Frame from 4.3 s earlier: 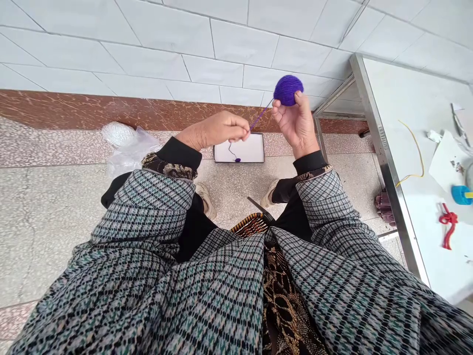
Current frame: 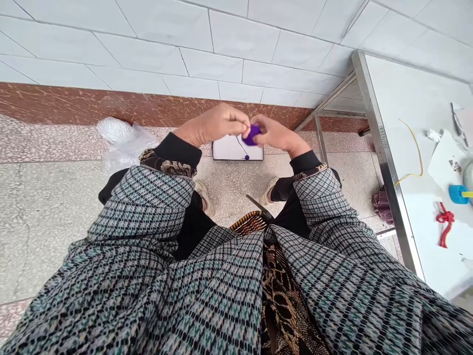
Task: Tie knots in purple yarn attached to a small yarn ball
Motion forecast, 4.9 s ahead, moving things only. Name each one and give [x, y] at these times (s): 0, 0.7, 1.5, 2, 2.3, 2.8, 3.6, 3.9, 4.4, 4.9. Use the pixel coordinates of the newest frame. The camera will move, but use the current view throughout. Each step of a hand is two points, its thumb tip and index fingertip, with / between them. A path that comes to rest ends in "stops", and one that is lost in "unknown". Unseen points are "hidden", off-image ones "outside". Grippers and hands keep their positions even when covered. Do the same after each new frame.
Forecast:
large purple yarn ball: [252, 134] [289, 99] [270, 100] [282, 89] [258, 127] [249, 141] [252, 159] [272, 142] [267, 139] [242, 150]
left hand: [246, 131]/[241, 139] [234, 121]/[234, 128] [247, 143]/[244, 150] [246, 139]/[244, 147] [233, 118]/[237, 125] [239, 126]/[242, 133] [237, 149]/[236, 155] [243, 185]/[246, 191] [220, 173]/[217, 178] [223, 143]/[220, 145]
right hand: [251, 131]/[253, 120] [270, 112]/[261, 106] [265, 98]/[266, 100] [273, 92]/[275, 94] [260, 132]/[254, 116] [248, 133]/[248, 122] [254, 161]/[250, 146] [274, 138]/[278, 143] [270, 136]/[269, 138] [243, 146]/[243, 147]

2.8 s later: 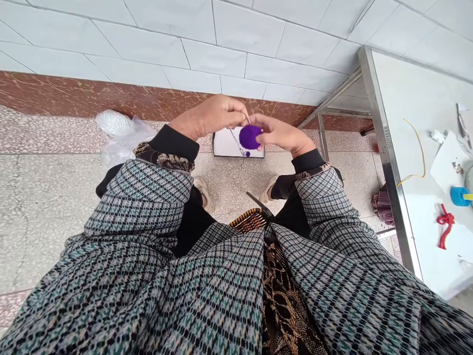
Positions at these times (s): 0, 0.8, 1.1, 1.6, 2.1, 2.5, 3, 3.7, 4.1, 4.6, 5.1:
large purple yarn ball: [251, 137] [254, 156] [275, 139] [268, 136] [242, 147] [228, 148] stops
small purple yarn ball: [248, 154] [248, 154] [248, 154] [248, 154] [247, 158] [247, 161] [245, 149] [240, 112] [248, 105] [259, 99] [259, 102]
left hand: [241, 121]/[244, 129] [238, 145]/[237, 151] [244, 182]/[246, 188] [221, 170]/[218, 174] [224, 139]/[221, 141] [228, 158]/[226, 155] [226, 164]/[230, 160] [236, 107]/[240, 118] [241, 116]/[237, 127] [232, 116]/[229, 127] [207, 99]/[214, 97]
right hand: [251, 129]/[250, 117] [255, 158]/[252, 142] [276, 135]/[280, 140] [272, 133]/[271, 135] [244, 142]/[244, 143] [243, 155]/[245, 156] unknown

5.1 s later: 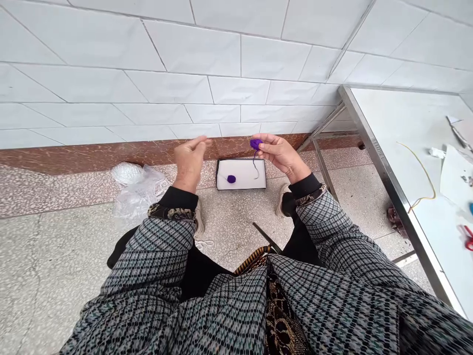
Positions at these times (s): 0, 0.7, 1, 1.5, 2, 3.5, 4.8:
small purple yarn ball: [256, 144] [245, 169] [249, 160] [251, 164] [248, 174] [248, 148] [246, 150]
left hand: [209, 146]/[215, 142] [243, 164]/[237, 172] [244, 167]/[244, 174] [243, 167]/[244, 173] [240, 166]/[236, 174] [221, 144]/[239, 144] [238, 156]/[243, 154]
right hand: [252, 146]/[253, 139] [243, 169]/[243, 167] [246, 163]/[248, 159] [249, 168]/[251, 163] [247, 176]/[245, 170] [243, 144]/[244, 146] [241, 148]/[246, 147]

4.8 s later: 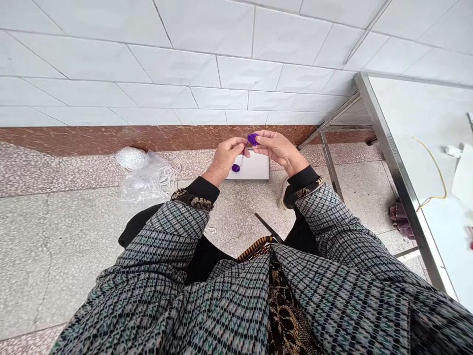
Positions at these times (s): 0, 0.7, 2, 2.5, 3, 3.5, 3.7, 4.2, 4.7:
small purple yarn ball: [253, 139] [262, 131] [250, 163] [250, 161] [251, 162] [250, 159] [264, 126] stops
left hand: [243, 145]/[249, 144] [244, 148]/[245, 154] [246, 153]/[246, 159] [244, 152]/[245, 157] [244, 149]/[244, 155] [241, 148]/[241, 154] [250, 162]/[248, 167] stops
right hand: [247, 137]/[252, 136] [252, 133]/[256, 131] [251, 162]/[251, 156] [252, 163]/[250, 157] [251, 163]/[252, 154] [250, 163]/[250, 155] [257, 130]/[261, 128] [256, 131]/[261, 126] [256, 131]/[259, 130]

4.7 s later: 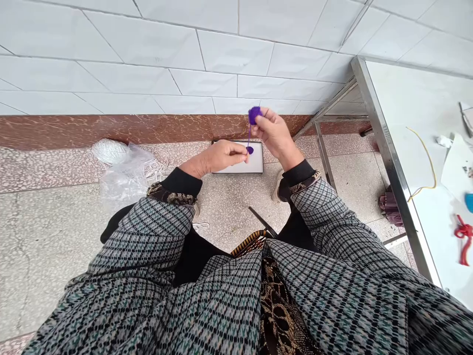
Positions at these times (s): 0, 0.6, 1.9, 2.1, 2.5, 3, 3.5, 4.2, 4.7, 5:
small purple yarn ball: [254, 115] [241, 159] [243, 147] [260, 108] [250, 123] [260, 107] [256, 111] [232, 160] [234, 140] [234, 139]
left hand: [243, 156]/[242, 161] [236, 147]/[235, 153] [230, 139]/[231, 145] [242, 156]/[240, 162] [229, 140]/[228, 146] [236, 146]/[233, 152] [242, 159]/[237, 167] [227, 140]/[224, 147] [221, 132]/[221, 140] [237, 152]/[233, 160]
right hand: [246, 121]/[250, 119] [240, 156]/[240, 146] [240, 149]/[242, 141] [251, 113]/[254, 114] [238, 126]/[243, 122] [245, 111]/[250, 110] [246, 110]/[255, 109] [233, 156]/[236, 144] [230, 144]/[238, 129] [231, 143]/[234, 132]

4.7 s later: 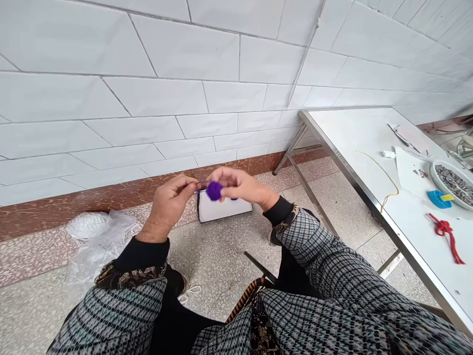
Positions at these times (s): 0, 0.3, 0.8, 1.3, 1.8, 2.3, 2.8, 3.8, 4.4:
small purple yarn ball: [214, 190] [215, 188] [219, 192] [242, 207] [242, 185] [226, 165] [227, 160] [224, 194] [221, 184]
left hand: [202, 185]/[203, 191] [218, 201]/[216, 209] [221, 204]/[216, 213] [208, 200]/[208, 203] [210, 187]/[210, 188] [221, 186]/[224, 189] [220, 194]/[219, 201] [216, 197]/[214, 204] [205, 189]/[206, 196]
right hand: [211, 195]/[217, 180] [213, 192]/[215, 182] [219, 193]/[215, 185] [243, 213]/[232, 205] [235, 186]/[228, 182] [218, 167]/[225, 164] [221, 172]/[224, 165] [219, 194]/[221, 184] [218, 190]/[218, 180]

